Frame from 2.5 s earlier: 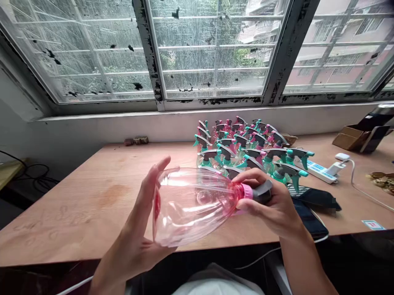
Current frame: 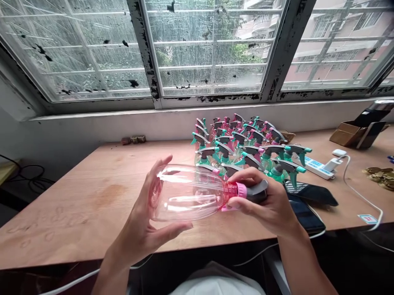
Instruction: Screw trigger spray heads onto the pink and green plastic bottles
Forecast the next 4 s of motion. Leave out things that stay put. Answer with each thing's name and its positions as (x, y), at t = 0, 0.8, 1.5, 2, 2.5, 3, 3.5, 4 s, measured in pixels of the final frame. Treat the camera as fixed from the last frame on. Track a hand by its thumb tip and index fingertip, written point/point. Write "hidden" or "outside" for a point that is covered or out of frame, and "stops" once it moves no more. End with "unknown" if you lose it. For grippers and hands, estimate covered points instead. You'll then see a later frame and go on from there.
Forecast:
pink spray bottle with gray trigger head: (196, 193) (193, 192) (190, 195) (194, 183) (184, 195) (187, 187) (201, 235) (166, 206)
left hand: (187, 218)/(161, 160) (195, 220)/(145, 158) unknown
right hand: (225, 201)/(230, 186) (225, 194)/(229, 180) (219, 178)/(217, 198) (227, 177)/(220, 194) (226, 197)/(226, 192) (217, 207)/(220, 194) (222, 257)/(220, 217) (298, 221)/(306, 210)

